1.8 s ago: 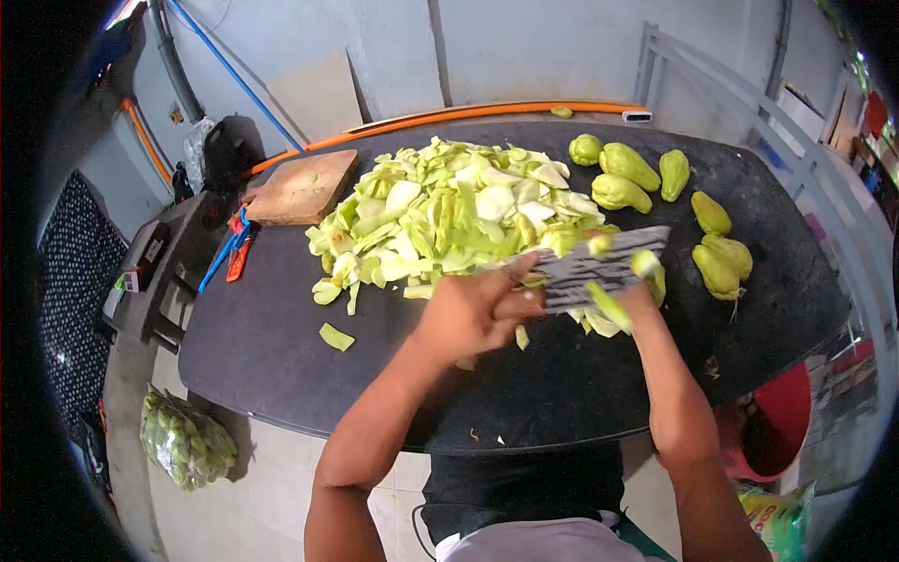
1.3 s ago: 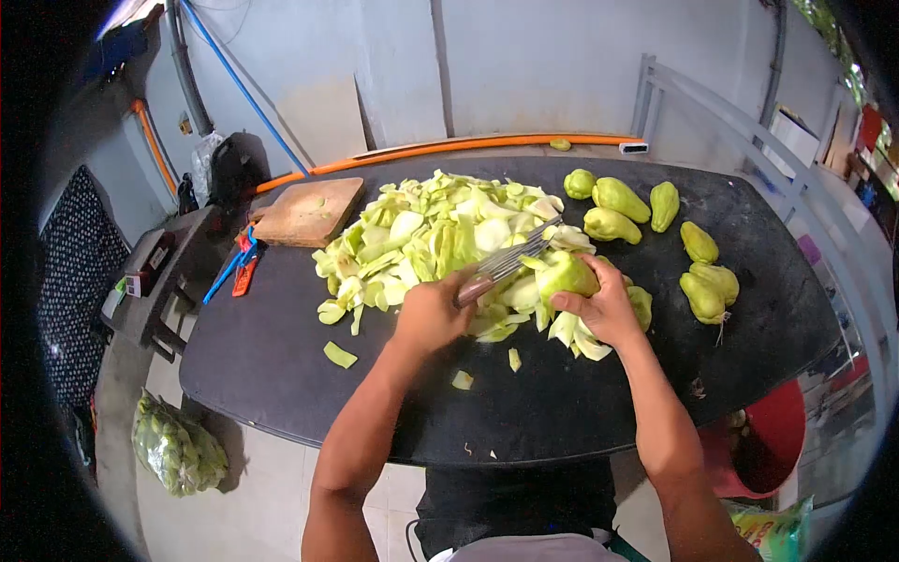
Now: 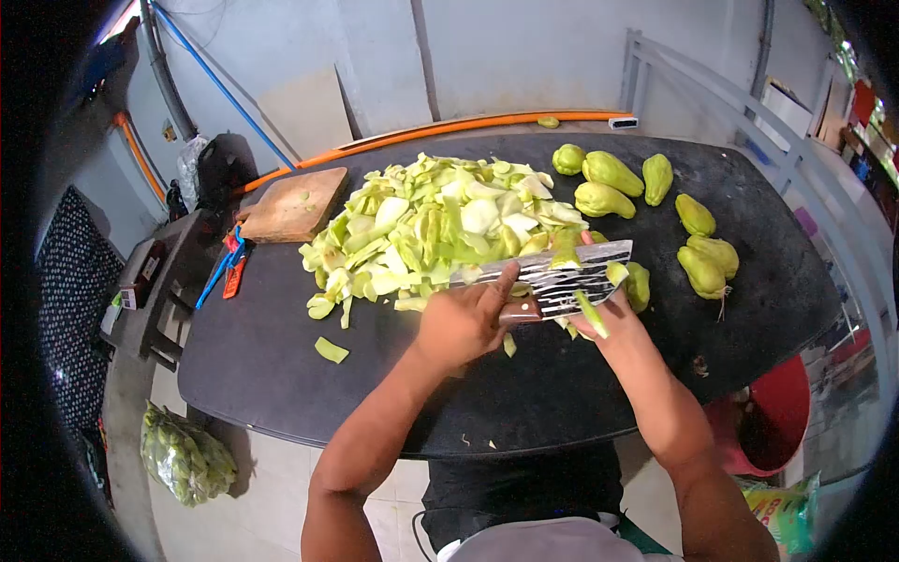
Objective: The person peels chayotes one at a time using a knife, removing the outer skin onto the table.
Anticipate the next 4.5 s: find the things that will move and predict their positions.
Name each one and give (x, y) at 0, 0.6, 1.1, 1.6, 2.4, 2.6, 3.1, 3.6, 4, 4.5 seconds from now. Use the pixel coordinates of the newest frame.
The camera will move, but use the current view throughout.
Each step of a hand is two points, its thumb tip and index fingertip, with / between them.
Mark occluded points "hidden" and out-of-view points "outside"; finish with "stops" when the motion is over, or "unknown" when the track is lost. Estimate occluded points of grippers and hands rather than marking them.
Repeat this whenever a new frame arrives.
cleaver with patterned blade and wooden handle: (551, 284) (561, 291) (495, 245) (596, 310) (571, 287) (577, 292) (504, 242) (592, 302) (595, 308) (581, 303)
left hand: (505, 316)/(514, 263) (509, 319)/(517, 267) (461, 288)/(459, 258) (533, 331)/(556, 279) (513, 321)/(528, 262) (513, 323)/(528, 265) (472, 289)/(466, 249) (528, 331)/(546, 272) (525, 332)/(553, 274) (512, 327)/(536, 268)
right hand: (588, 238)/(553, 239) (579, 236)/(550, 238) (590, 226)/(554, 234) (588, 256)/(564, 243) (596, 238)/(558, 232) (593, 231)/(558, 233) (590, 228)/(554, 232) (546, 277)/(549, 251) (573, 278)/(545, 256) (574, 258)/(546, 243)

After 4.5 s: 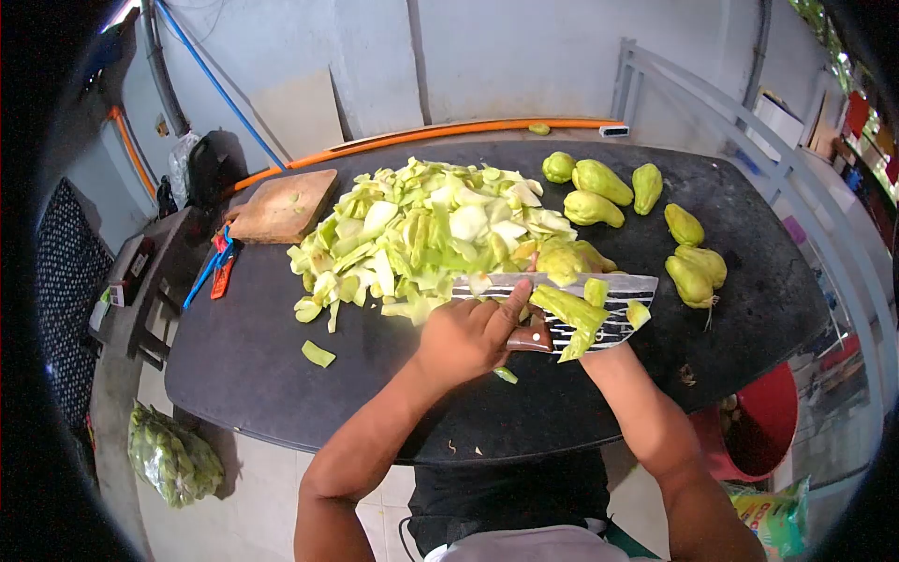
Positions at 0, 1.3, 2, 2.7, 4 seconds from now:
cleaver with patterned blade and wooden handle: (569, 312) (529, 273) (576, 320) (543, 296) (553, 275)
green chayote: (562, 263) (562, 286) (558, 266) (558, 254) (580, 289)
left hand: (499, 334)/(525, 277) (470, 307)/(478, 262) (509, 339)/(539, 286) (492, 324)/(505, 271) (503, 320)/(509, 269)
right hand: (562, 266)/(534, 251) (579, 244)/(544, 242) (582, 251)/(543, 251) (586, 242)/(553, 245) (590, 253)/(561, 241)

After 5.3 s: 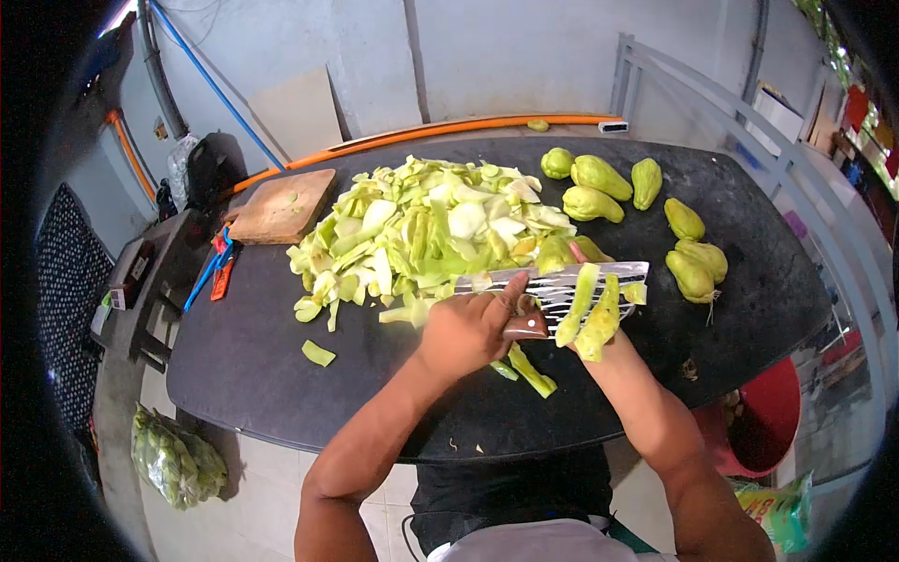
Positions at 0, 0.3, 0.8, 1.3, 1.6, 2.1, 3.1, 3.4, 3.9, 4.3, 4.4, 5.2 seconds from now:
cleaver with patterned blade and wooden handle: (562, 299) (564, 299) (526, 266) (551, 275) (583, 317) (560, 296) (533, 269) (572, 313) (554, 289) (530, 268) (496, 240) (582, 309)
green chayote: (558, 257) (557, 258) (569, 285) (560, 274) (554, 267) (550, 256) (553, 287) (552, 263) (552, 251) (544, 288) (545, 275) (563, 261)
left hand: (503, 326)/(519, 269) (503, 331)/(521, 275) (485, 308)/(487, 262) (500, 315)/(504, 264) (520, 342)/(541, 285) (498, 321)/(513, 268) (485, 312)/(490, 264) (518, 334)/(532, 282) (497, 327)/(516, 269) (477, 304)/(483, 255) (459, 292)/(460, 250) (519, 335)/(537, 278)
right hand: (582, 246)/(548, 245) (579, 241)/(543, 242) (577, 247)/(546, 243) (587, 240)/(546, 241) (585, 249)/(540, 243) (573, 251)/(541, 248) (575, 243)/(541, 244) (583, 243)/(542, 246) (581, 241)/(543, 238) (563, 248)/(538, 250) (569, 243)/(536, 249) (591, 256)/(555, 254)

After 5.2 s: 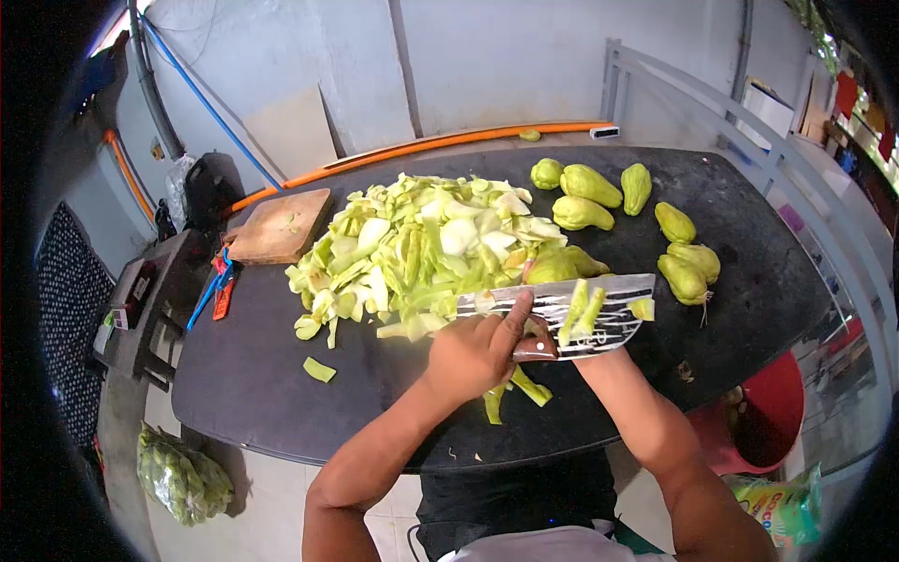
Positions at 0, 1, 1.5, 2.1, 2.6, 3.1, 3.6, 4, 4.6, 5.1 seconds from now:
cleaver with patterned blade and wooden handle: (570, 318) (531, 295) (569, 316) (542, 304) (539, 303) (476, 261) (569, 327) (572, 326) (556, 314) (543, 300)
left hand: (511, 346)/(525, 290) (480, 329)/(490, 274) (524, 344)/(528, 290) (492, 338)/(502, 283) (488, 332)/(497, 283) (442, 308)/(443, 266) (512, 343)/(525, 292) (515, 347)/(532, 298) (500, 339)/(512, 286) (484, 333)/(495, 280)
right hand: (580, 265)/(544, 265) (584, 251)/(553, 248) (581, 253)/(547, 246) (576, 251)/(546, 249) (572, 257)/(544, 251) (571, 248)/(543, 250) (579, 254)/(544, 254) (570, 256)/(541, 253) stops

